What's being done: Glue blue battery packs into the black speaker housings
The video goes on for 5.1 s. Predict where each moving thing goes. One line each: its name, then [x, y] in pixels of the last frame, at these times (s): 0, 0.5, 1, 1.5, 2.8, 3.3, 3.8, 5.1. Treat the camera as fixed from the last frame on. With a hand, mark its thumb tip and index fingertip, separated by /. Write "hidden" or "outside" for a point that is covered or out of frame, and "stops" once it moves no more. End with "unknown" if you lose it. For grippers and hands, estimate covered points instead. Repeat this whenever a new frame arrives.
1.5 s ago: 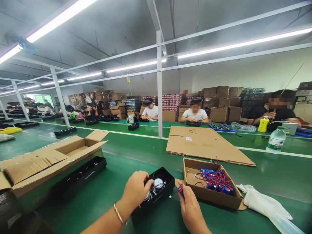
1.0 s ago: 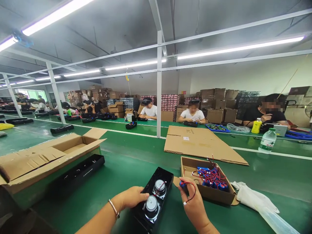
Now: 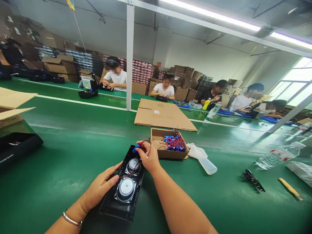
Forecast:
translucent glue squeeze bottle: [207, 165] [207, 165] [207, 165] [207, 165] hidden [212, 157] [199, 140] [144, 138]
right hand: [137, 149]/[136, 144] [136, 149]/[133, 145] [135, 151]/[132, 146] [136, 150]/[132, 146] [202, 153]/[208, 148] [209, 162]/[220, 161] [203, 140]/[203, 131] [140, 143]/[144, 130]

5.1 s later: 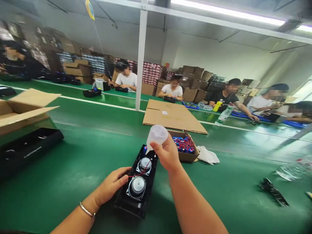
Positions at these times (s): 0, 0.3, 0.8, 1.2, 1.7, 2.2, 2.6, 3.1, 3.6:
black speaker housing with two drivers: [140, 179] [139, 179] [137, 179] [138, 179] [138, 179] [144, 179] [147, 180] [147, 175] [143, 177]
translucent glue squeeze bottle: [156, 137] [150, 139] [141, 140] [137, 146] [135, 148] [143, 144] [148, 141] [141, 143] [147, 141]
left hand: [129, 174]/[135, 169] [129, 174]/[135, 168] [129, 175]/[135, 168] [129, 177]/[137, 169] [133, 180]/[139, 170] [140, 175]/[140, 163] [142, 171]/[139, 162] [141, 174]/[144, 164] [139, 165]/[144, 166]
right hand: [151, 142]/[155, 130] [145, 145]/[149, 132] [140, 146]/[144, 132] [140, 149]/[142, 136] [139, 150]/[139, 138] [139, 148]/[142, 133] [142, 145]/[146, 131] stops

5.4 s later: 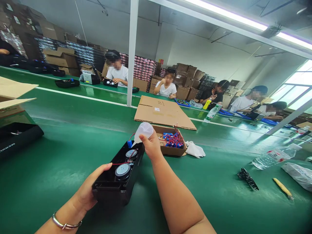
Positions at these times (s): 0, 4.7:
black speaker housing with two drivers: [123, 169] [148, 100]
blue battery pack with red wires: [130, 144] [147, 95]
translucent glue squeeze bottle: [143, 133] [191, 152]
left hand: [114, 166]/[121, 165] [115, 149]/[117, 147]
right hand: [140, 135]/[142, 127] [138, 100]/[142, 100]

